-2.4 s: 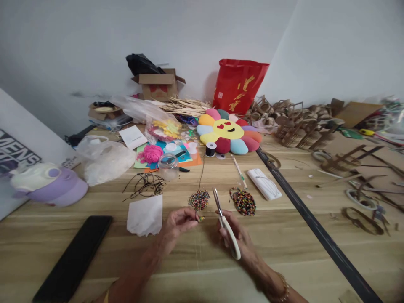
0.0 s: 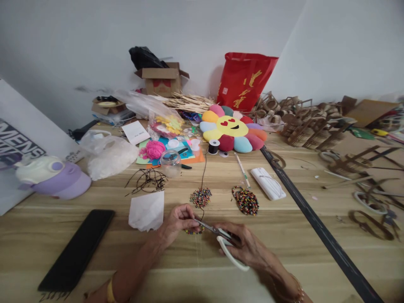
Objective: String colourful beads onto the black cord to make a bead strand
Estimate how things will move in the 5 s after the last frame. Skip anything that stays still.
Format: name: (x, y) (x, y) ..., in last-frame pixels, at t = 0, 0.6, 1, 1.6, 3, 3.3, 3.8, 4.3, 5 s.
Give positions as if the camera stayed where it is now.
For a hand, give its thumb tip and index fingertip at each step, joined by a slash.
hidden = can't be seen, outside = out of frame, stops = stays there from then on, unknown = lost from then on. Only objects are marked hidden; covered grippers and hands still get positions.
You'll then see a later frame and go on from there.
white-handled scissors: (222, 237) (222, 238) (221, 237) (229, 242) (227, 248) stops
colourful beaded bracelet: (194, 227) (194, 228) (194, 229) (188, 218) (196, 264) (194, 262) (197, 261) (197, 260) (187, 232)
left hand: (200, 223)/(192, 219) (200, 223)/(190, 219) (199, 223)/(190, 219) (191, 218)/(189, 211) (198, 263)/(199, 260) (197, 261)/(197, 259) (199, 262)/(200, 260) (198, 259)/(199, 259) (185, 232)/(186, 227)
right hand: (220, 249)/(212, 233) (218, 248)/(208, 235) (218, 248)/(207, 232) (234, 248)/(222, 237) (185, 187)/(185, 190) (185, 190)/(185, 191) (199, 208)/(198, 212) (205, 211)/(195, 210) (190, 203)/(182, 203)

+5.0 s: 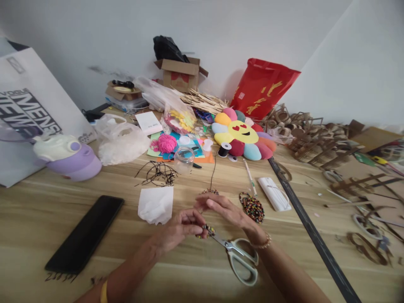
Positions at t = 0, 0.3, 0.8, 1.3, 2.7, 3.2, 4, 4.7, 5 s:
colourful beaded bracelet: (205, 231) (203, 225) (205, 224) (207, 225) (207, 215) (207, 221) (246, 207) (249, 202) (249, 202)
left hand: (205, 231)/(203, 226) (203, 219)/(202, 213) (208, 218)/(204, 223) (208, 223)/(206, 225) (203, 216)/(198, 215) (205, 219)/(201, 218) (206, 226)/(204, 225) (204, 224)/(202, 225) (203, 219)/(201, 221)
right hand: (208, 204)/(198, 202) (209, 227)/(207, 223) (215, 220)/(210, 210) (214, 221)/(210, 209) (215, 214)/(213, 218) (219, 210)/(211, 212) (246, 208)/(241, 210) (248, 237)/(246, 235) (248, 264)/(233, 251)

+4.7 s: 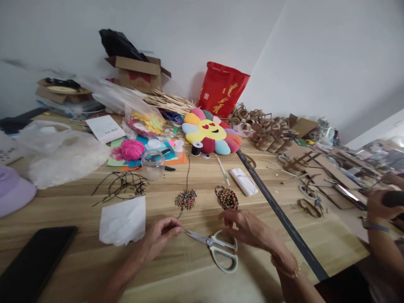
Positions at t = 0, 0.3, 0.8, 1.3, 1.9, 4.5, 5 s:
black cord: (187, 179) (187, 179) (188, 178) (189, 177) (191, 191) (163, 212) (178, 218)
left hand: (181, 228)/(180, 230) (180, 224)/(179, 226) (175, 222)/(178, 223) (181, 210)/(181, 214) (200, 226)/(188, 230) (80, 298)/(90, 289) unknown
right hand: (225, 228)/(223, 227) (228, 254)/(214, 246) (205, 226)/(203, 223) unknown

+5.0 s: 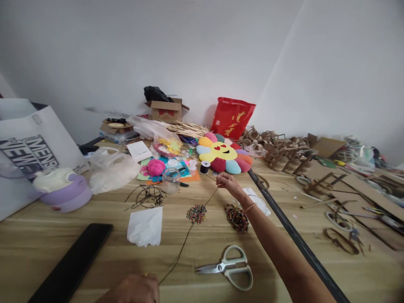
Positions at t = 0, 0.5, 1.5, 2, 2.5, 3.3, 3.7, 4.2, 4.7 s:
black cord: (189, 232) (205, 233) (220, 248) (247, 268) (228, 232) (228, 233) (220, 229) (217, 196) (217, 196)
right hand: (217, 179)/(218, 181) (225, 206)/(221, 206) unknown

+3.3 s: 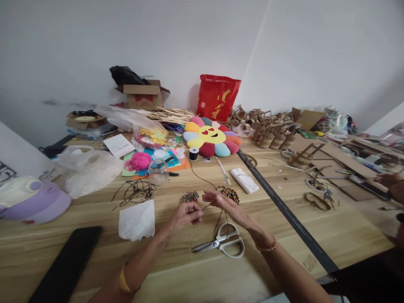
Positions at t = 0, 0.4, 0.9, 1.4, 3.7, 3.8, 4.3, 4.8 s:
black cord: (218, 215) (210, 212) (207, 181) (206, 182) (208, 182) (218, 211) (207, 182) (209, 187)
left hand: (206, 212)/(201, 215) (191, 217)/(189, 220) (186, 213)/(190, 215) (189, 202)/(192, 206) (201, 212)/(206, 228) (202, 219)/(202, 229) (190, 208)/(189, 203) (188, 207)/(186, 212)
right hand: (217, 197)/(205, 192) (229, 213)/(223, 208) (193, 212)/(191, 212) (193, 203)/(195, 205) (186, 214)/(180, 209) (204, 187)/(200, 189) (194, 200)/(195, 204) (188, 208)/(190, 213)

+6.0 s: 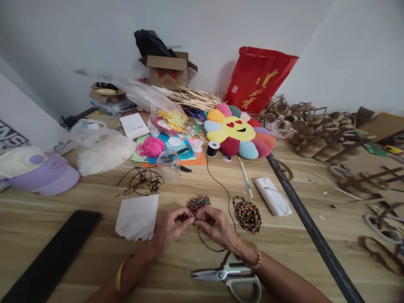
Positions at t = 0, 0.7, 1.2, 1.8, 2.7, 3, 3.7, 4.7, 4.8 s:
left hand: (194, 219)/(192, 223) (194, 217)/(192, 225) (190, 214)/(192, 217) (190, 219)/(194, 218) (193, 216)/(192, 214) (193, 216)/(193, 215) (193, 217)/(193, 216) (195, 223)/(191, 222) (196, 223)/(193, 224)
right hand: (194, 222)/(196, 223) (199, 221)/(195, 224) (204, 213)/(201, 218) (201, 212)/(204, 217) (202, 215)/(202, 218) (201, 217)/(202, 221) (201, 218)/(200, 222) (194, 225)/(197, 222) (194, 226)/(197, 222)

